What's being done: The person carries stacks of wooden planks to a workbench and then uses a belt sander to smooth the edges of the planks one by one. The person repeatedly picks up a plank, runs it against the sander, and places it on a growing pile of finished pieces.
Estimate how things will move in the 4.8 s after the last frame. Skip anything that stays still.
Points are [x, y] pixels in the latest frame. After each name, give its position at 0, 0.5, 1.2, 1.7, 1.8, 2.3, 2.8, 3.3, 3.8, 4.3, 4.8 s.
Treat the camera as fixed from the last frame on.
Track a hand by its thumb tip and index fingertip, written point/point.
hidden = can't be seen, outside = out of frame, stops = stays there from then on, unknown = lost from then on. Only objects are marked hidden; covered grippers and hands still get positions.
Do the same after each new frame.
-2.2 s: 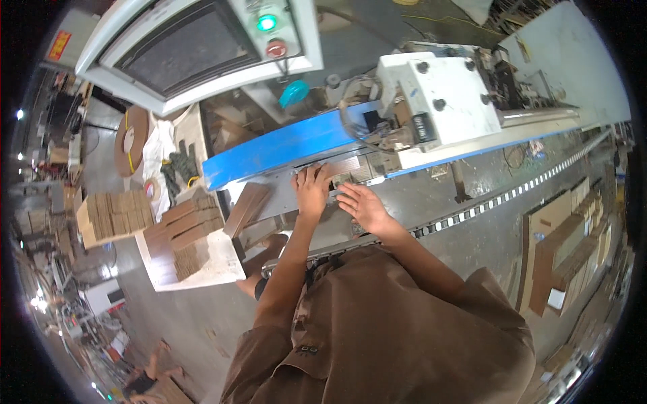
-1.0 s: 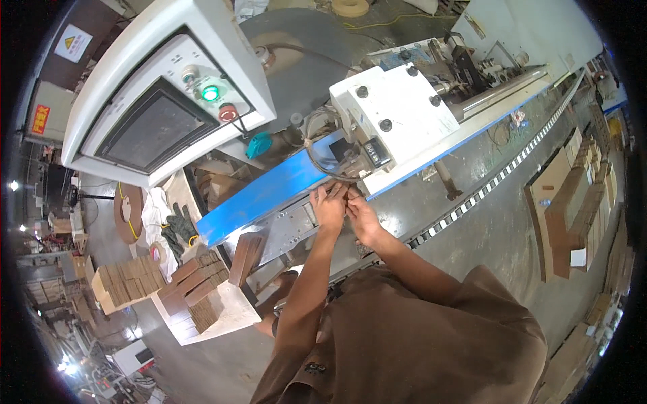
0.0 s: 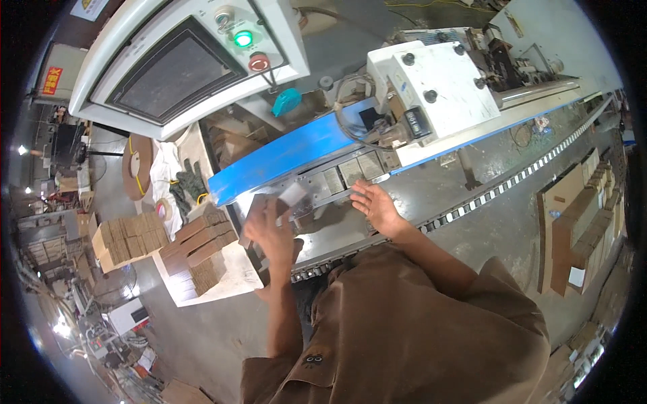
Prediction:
brown wooden plank: [283, 202] [336, 163] [339, 165] [365, 155] [366, 154] hidden hidden hidden hidden hidden hidden
brown wooden plank: hidden [253, 220] [253, 220] [253, 220] [253, 220] [258, 217] [268, 207] [333, 165] [334, 167] [360, 161] hidden
left hand: [289, 212]/[275, 199] [338, 173]/[337, 163] [322, 183]/[331, 170] [360, 168]/[365, 158] [363, 165]/[367, 157] [265, 215]/[252, 208] [274, 213]/[262, 202] [333, 174]/[334, 163] [324, 182]/[332, 169] [362, 172]/[367, 160] [298, 202]/[296, 192]
right hand: [368, 186]/[357, 183] [353, 173]/[346, 169] [351, 178]/[345, 171] [369, 175]/[365, 163] [373, 175]/[370, 164] [367, 196]/[361, 190] [379, 188]/[371, 184] [355, 175]/[348, 173] [342, 180]/[340, 170] [370, 178]/[366, 161] [366, 203]/[361, 195]

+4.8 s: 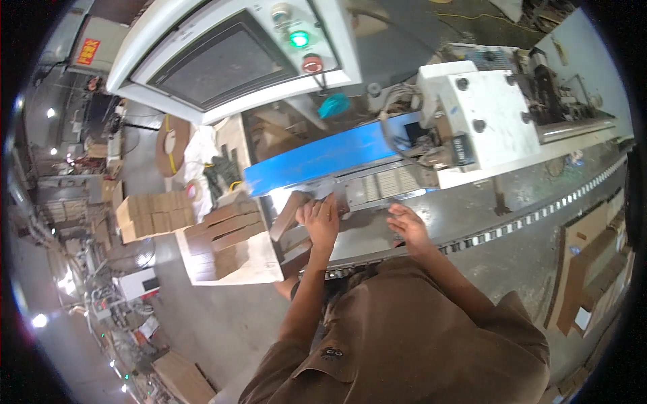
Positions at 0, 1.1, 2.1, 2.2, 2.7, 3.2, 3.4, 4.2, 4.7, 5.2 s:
brown wooden plank: [286, 215] [371, 171] [378, 174] [389, 170] hidden hidden hidden hidden hidden hidden
brown wooden plank: hidden [289, 217] [289, 217] [289, 217] [289, 217] [288, 213] [343, 196] [375, 173] [381, 173] hidden
left hand: [331, 204]/[331, 195] [362, 185]/[370, 174] [373, 187]/[384, 177] [382, 186]/[392, 175] [334, 200]/[332, 195] [290, 222]/[280, 213] [337, 208]/[331, 191] [357, 191]/[368, 178] [369, 189]/[380, 176] [388, 175]/[390, 170]
right hand: [398, 215]/[394, 206] [384, 185]/[379, 180] [395, 189]/[394, 180] [397, 192]/[398, 180] [399, 207]/[396, 196] [394, 199]/[387, 192] [402, 198]/[396, 195] [385, 185]/[378, 180] [400, 186]/[392, 179] [409, 199]/[405, 184]

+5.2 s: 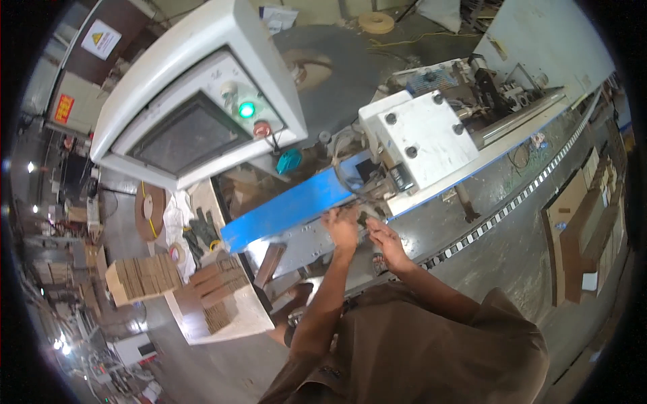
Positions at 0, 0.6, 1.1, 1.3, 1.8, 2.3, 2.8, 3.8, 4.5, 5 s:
brown wooden plank: [267, 265] [271, 260] [328, 227] [332, 216] [334, 217] [355, 207] hidden hidden hidden hidden
brown wooden plank: hidden hidden [270, 263] [270, 263] [270, 263] [270, 263] [270, 263] [334, 213] [342, 212] [361, 204]
left hand: [353, 212]/[353, 207] [275, 267]/[261, 261] [324, 236]/[317, 225] [327, 226]/[325, 217] [321, 235]/[328, 222] [351, 222]/[357, 208] [315, 232]/[313, 226] [325, 229]/[326, 218] [331, 229]/[336, 216] [365, 211]/[366, 203]
right hand: [375, 230]/[370, 218] [354, 234]/[348, 226] [363, 229]/[355, 228] [351, 226]/[343, 225] [347, 227]/[339, 223] [368, 229]/[363, 212] [367, 249]/[361, 230] [354, 236]/[349, 225] [356, 227]/[352, 217] [379, 232]/[378, 215]

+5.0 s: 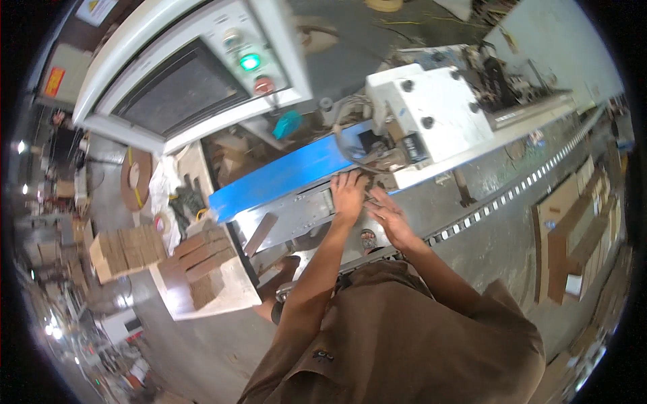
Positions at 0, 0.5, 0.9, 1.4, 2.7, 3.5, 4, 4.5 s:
brown wooden plank: [260, 234] [261, 233] [320, 199] [333, 185] hidden hidden hidden hidden
left hand: [363, 185]/[364, 177] [269, 239]/[253, 231] [318, 208]/[310, 195] [319, 207]/[325, 194] [343, 193]/[343, 182] [209, 283]/[213, 274] [210, 280]/[221, 263] [218, 284]/[227, 264]
right hand: [377, 208]/[376, 190] [362, 220]/[355, 208] [362, 209]/[355, 200] [342, 201]/[335, 192] [375, 212]/[371, 194] [248, 243]/[255, 237] [235, 238]/[243, 238] [241, 251]/[243, 247]

